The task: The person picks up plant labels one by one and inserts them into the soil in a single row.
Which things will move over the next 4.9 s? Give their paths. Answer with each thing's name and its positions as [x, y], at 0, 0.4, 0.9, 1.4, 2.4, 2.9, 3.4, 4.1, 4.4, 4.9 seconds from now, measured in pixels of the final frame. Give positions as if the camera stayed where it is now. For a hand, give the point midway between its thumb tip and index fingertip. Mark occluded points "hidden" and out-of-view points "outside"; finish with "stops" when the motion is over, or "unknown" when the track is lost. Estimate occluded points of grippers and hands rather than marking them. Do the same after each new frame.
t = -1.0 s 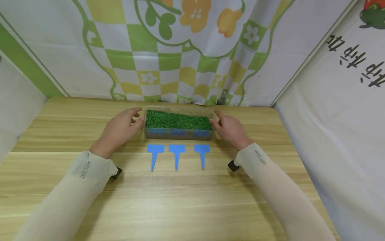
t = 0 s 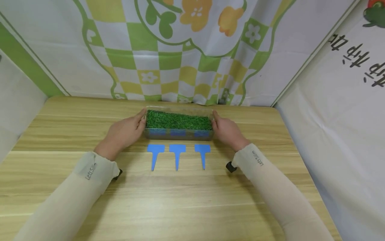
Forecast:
left hand: [142, 113] [142, 115] [142, 114] [143, 114] [144, 115] [143, 114] [142, 132] [154, 153] stops

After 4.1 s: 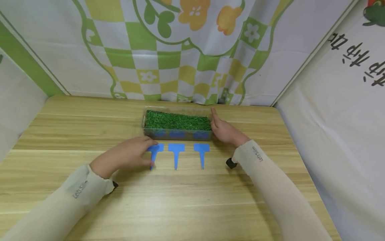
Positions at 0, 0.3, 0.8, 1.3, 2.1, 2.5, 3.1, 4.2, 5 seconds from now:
blue T-shaped plant label: [155, 152] [155, 152] [155, 152] [152, 152] [147, 153] [144, 146] [148, 126] [158, 114] [161, 115]
left hand: [153, 152] [154, 153] [154, 155] [153, 154] [148, 145] [146, 140] [144, 119] [153, 109] [156, 110]

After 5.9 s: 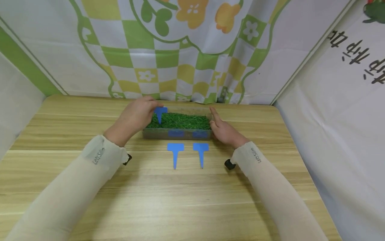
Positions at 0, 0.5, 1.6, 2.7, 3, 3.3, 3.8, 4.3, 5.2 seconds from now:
left hand: [155, 108] [155, 107] [156, 111] [155, 111] [157, 111] [159, 114] [164, 134] [172, 150] [175, 155]

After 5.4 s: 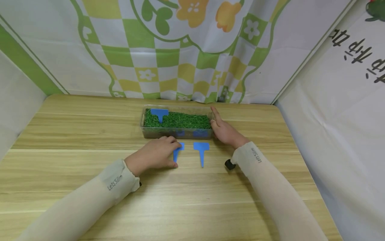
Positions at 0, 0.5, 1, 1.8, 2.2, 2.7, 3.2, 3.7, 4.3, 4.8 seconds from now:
blue T-shaped plant label: [176, 151] [175, 150] [172, 155] [173, 154] [173, 151] [175, 136] [178, 127] [179, 117] stops
left hand: [176, 155] [176, 154] [174, 150] [174, 144] [173, 145] [171, 133] [173, 123] [175, 115] [173, 112] [175, 111]

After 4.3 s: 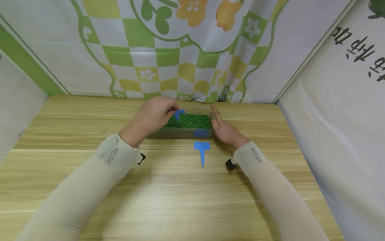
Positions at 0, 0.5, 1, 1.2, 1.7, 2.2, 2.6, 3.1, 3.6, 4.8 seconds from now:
left hand: [173, 112] [176, 111] [174, 108] [174, 108] [176, 111] [177, 112] [179, 113] [179, 112] [179, 112] [190, 145]

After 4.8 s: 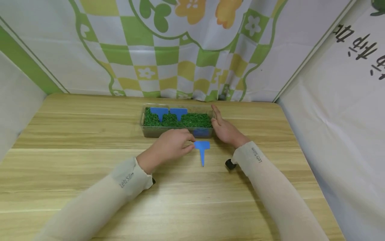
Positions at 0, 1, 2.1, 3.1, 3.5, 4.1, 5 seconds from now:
blue T-shaped plant label: [202, 149] [202, 149] [203, 149] [199, 152] [200, 153] [195, 139] [196, 114]
left hand: [190, 144] [200, 151] [201, 155] [199, 151] [198, 147] [192, 133] [192, 108]

